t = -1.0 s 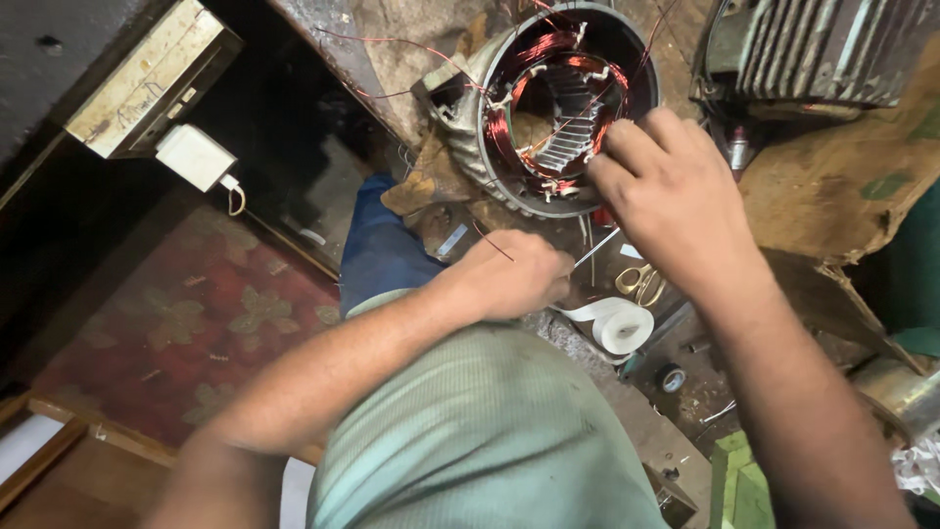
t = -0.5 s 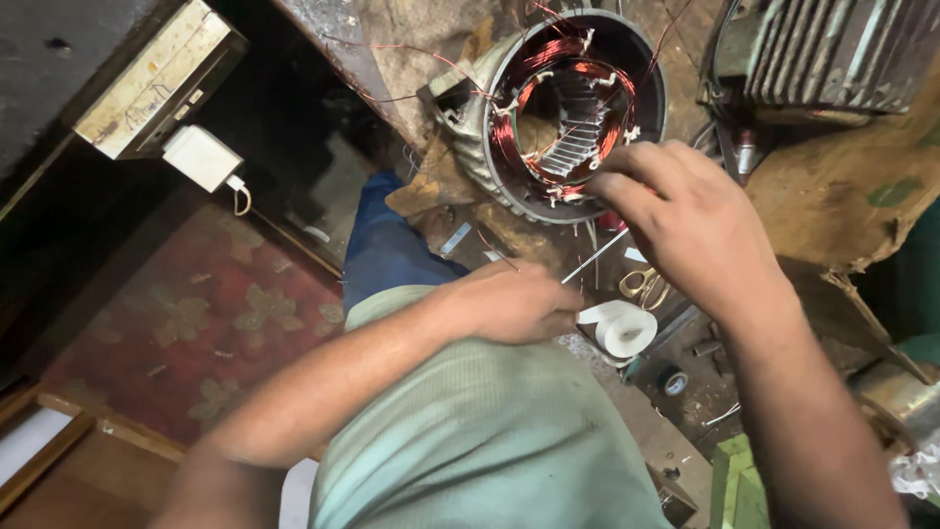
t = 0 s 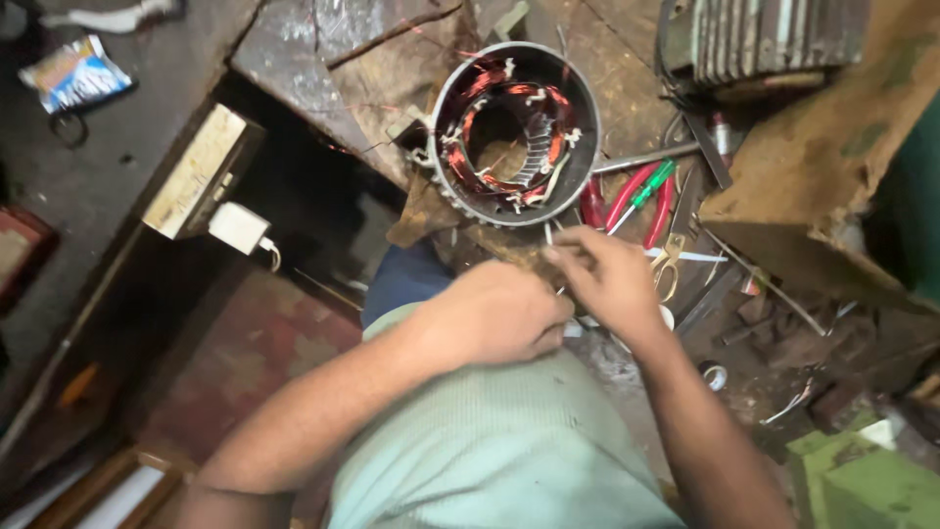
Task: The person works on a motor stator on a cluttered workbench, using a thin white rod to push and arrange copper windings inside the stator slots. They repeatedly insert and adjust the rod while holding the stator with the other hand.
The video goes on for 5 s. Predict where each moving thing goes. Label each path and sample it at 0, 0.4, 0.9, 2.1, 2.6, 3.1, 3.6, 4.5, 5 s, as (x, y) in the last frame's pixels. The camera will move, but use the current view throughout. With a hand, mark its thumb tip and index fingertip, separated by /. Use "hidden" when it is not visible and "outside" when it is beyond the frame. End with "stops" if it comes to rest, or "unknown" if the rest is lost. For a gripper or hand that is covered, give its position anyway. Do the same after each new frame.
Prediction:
black electrical tape roll: (712, 376) (712, 376) (712, 376) (712, 376) (727, 385) (632, 338) (584, 336) (561, 241) (571, 247)
thin white sleeved lead wires: (549, 231) (538, 218) (554, 231) (560, 246) (577, 242) (590, 258) hidden hidden hidden
left hand: (558, 335)/(541, 326) (558, 178)/(560, 167) (538, 201)/(554, 174) (533, 187)/(551, 177) (558, 287)/(565, 271) (629, 372)/(636, 337) (548, 273)/(568, 249) (549, 220)/(582, 192) (549, 228)/(562, 216)
right hand: (545, 249)/(554, 235) (534, 231)/(535, 236) (548, 254)/(555, 253) (646, 405)/(647, 401) (716, 356)/(736, 369) (605, 367)/(615, 354) (582, 364)/(584, 356) (543, 238)/(552, 222) (553, 279)/(570, 236)

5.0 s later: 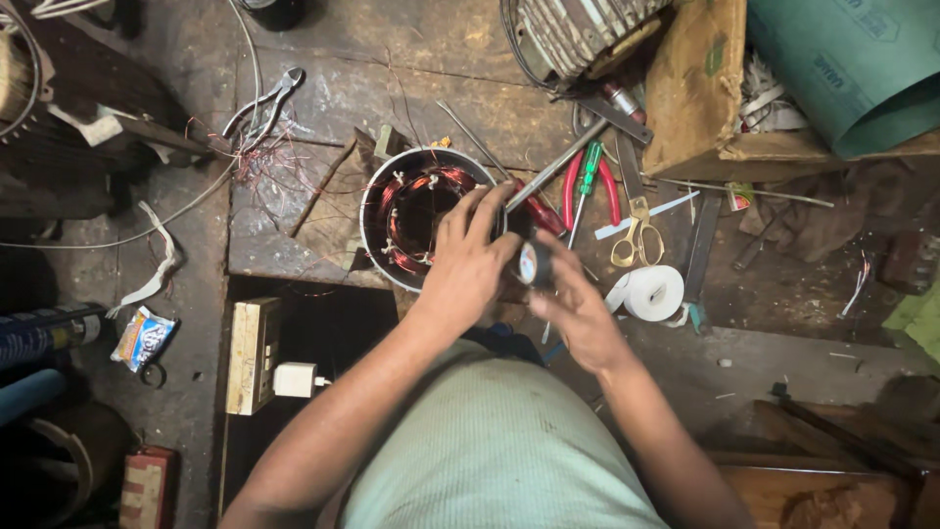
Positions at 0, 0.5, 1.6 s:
black electrical tape roll: (535, 264) (539, 230) hidden
right hand: (531, 300)/(527, 257) (520, 285)/(543, 283) (519, 271)/(522, 224)

